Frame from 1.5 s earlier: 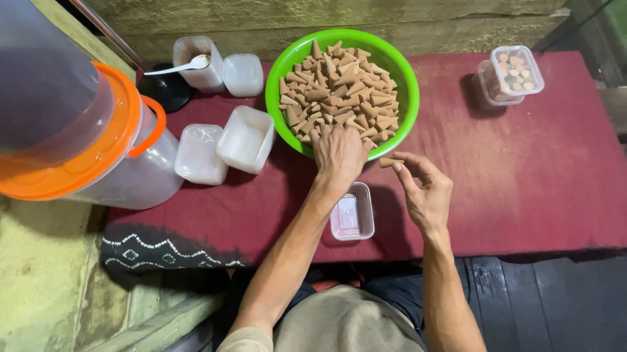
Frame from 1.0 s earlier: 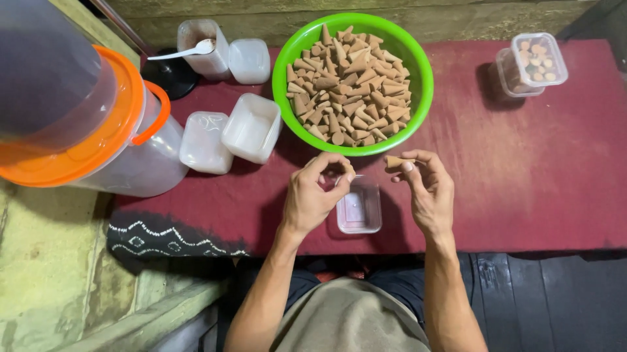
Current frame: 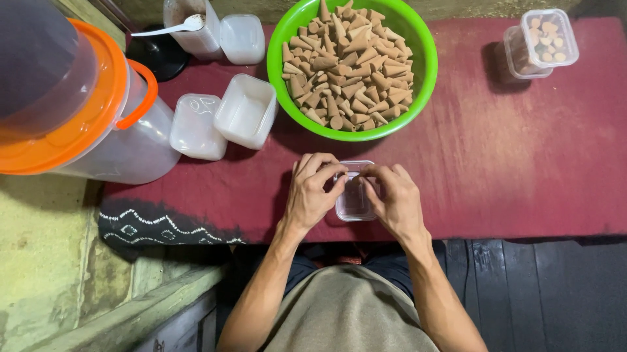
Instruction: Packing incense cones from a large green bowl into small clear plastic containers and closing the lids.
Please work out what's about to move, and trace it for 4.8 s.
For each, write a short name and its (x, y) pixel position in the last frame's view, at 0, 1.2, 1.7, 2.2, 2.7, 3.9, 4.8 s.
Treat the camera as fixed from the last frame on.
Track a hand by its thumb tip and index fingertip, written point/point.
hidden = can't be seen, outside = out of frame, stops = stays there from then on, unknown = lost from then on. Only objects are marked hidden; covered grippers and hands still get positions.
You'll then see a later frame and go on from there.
left hand: (345, 176)/(345, 172) (342, 174)/(343, 168) (351, 183)/(348, 175) (352, 191)/(350, 176) (351, 190)/(346, 166) (343, 167)/(345, 158) (340, 166)/(343, 159)
right hand: (365, 182)/(364, 173) (361, 178)/(361, 172) (367, 172)/(368, 164) (361, 173)/(364, 164) (355, 191)/(356, 176) (356, 183)/(356, 174) (353, 178)/(351, 174)

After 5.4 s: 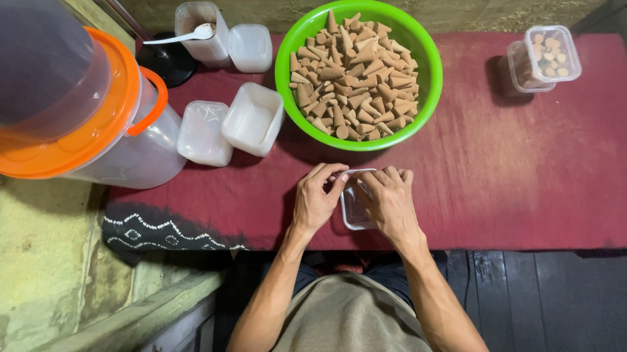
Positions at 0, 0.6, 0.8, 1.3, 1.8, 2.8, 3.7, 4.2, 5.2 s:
left hand: (346, 176)/(348, 168) (345, 177)/(348, 169) (345, 176)/(347, 168) (344, 178)/(345, 168) (352, 128)/(349, 119) (343, 104)/(344, 97) (354, 110)/(353, 94) (355, 109)/(352, 98) (354, 106)/(359, 86)
right hand: (359, 189)/(356, 178) (359, 188)/(354, 178) (359, 188)/(354, 178) (366, 188)/(364, 176) (368, 131)/(365, 125) (384, 95)/(387, 79) (396, 84)/(397, 75) stops

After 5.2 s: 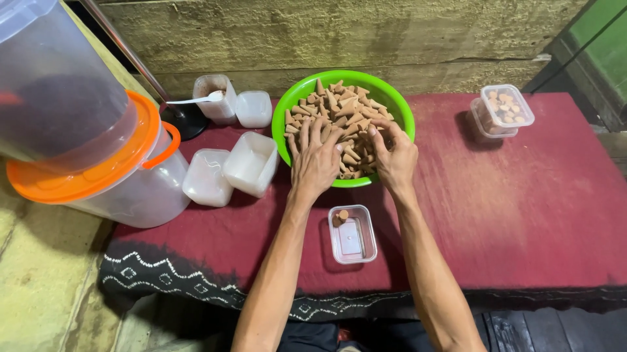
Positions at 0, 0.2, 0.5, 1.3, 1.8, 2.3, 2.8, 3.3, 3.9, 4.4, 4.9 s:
tan incense cone: hidden hidden hidden hidden hidden hidden hidden (331, 188) (330, 203) stops
left hand: (337, 148)/(342, 132) (336, 147)/(342, 134) (335, 148)/(338, 126) (339, 115)/(339, 100) (343, 116)/(343, 111) (346, 113)/(345, 106) (347, 106)/(346, 99) (332, 192)/(331, 183) (329, 208)/(327, 200) stops
right hand: (369, 131)/(371, 122) (370, 131)/(371, 122) (369, 132)/(372, 123) (369, 131)/(371, 123) (368, 130)/(369, 122) (368, 131)/(369, 122) (368, 131)/(370, 122) (377, 135)/(379, 123) (368, 201)/(371, 189) stops

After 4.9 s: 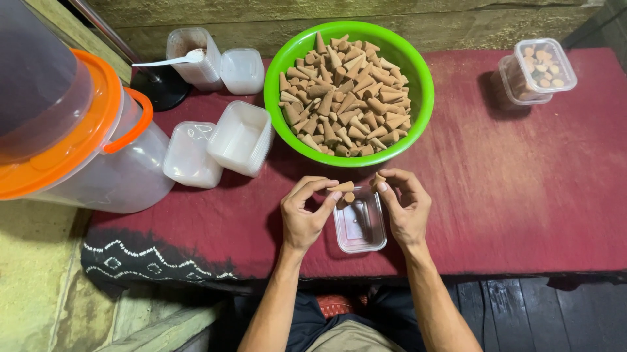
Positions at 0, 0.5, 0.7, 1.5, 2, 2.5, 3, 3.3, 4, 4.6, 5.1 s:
tan incense cone: (342, 187) (342, 187) (342, 188) (343, 188) (348, 190) (360, 193) (359, 192) hidden hidden hidden hidden
left hand: (339, 191)/(337, 184) (339, 191)/(337, 185) (339, 191)/(337, 185) (339, 192)/(337, 186) (343, 193)/(340, 188) (353, 194)/(355, 192) (357, 194)/(360, 193) (359, 196)/(361, 194) (359, 196)/(361, 194) (351, 191)/(358, 183) (344, 187)/(349, 183)
right hand: (380, 183)/(383, 170) (379, 183)/(382, 170) (379, 184)/(382, 171) (378, 184)/(377, 170) (380, 184)/(380, 169) (379, 183)/(380, 168) (379, 181)/(380, 168) (379, 180)/(379, 168) (380, 180)/(380, 167) (375, 183)/(375, 168) (370, 198)/(376, 182)

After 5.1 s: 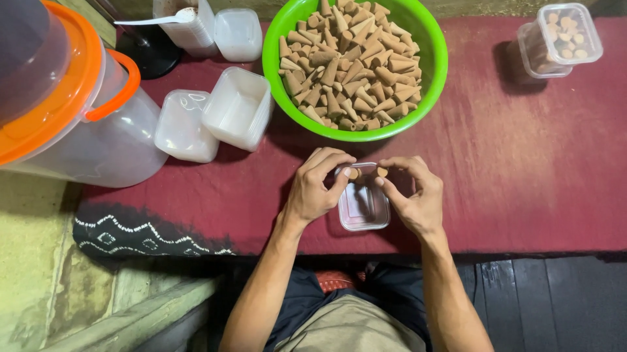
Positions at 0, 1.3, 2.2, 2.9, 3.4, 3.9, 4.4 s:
tan incense cone: (382, 172) hidden (368, 177) stops
left hand: (349, 167)/(354, 162) (350, 171)/(356, 164) (344, 111)/(344, 103) (349, 117)/(350, 98) (337, 69)/(342, 64) (331, 76)/(340, 60) (332, 56)/(333, 44)
right hand: (375, 178)/(382, 162) (372, 189)/(370, 172) (371, 109)/(371, 98) (362, 105)/(360, 91) (375, 75)/(370, 60) (368, 79)/(367, 65) (377, 62)/(378, 48)

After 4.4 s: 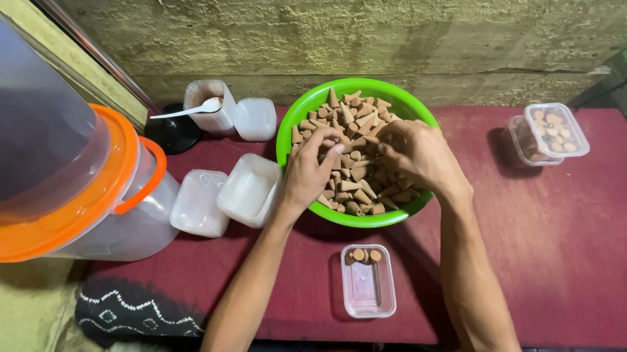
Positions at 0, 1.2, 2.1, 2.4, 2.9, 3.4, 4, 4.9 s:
tan incense cone: hidden hidden hidden hidden hidden (342, 211) (355, 295) (343, 286)
tan incense cone: hidden hidden hidden hidden (375, 147) (384, 188) (383, 288) hidden
left hand: (341, 147)/(341, 137) (352, 147)/(354, 137) (347, 146)/(344, 136) (348, 144)/(344, 135) (347, 148)/(342, 139) (339, 206)/(334, 202) (351, 292)/(348, 289) (340, 283)/(337, 282)
right hand: (381, 151)/(382, 138) (382, 162)/(378, 149) (374, 156)/(372, 142) (372, 157)/(374, 145) (371, 154)/(378, 140) (385, 187)/(387, 174) (391, 286)/(389, 277) (364, 274)/(363, 268)

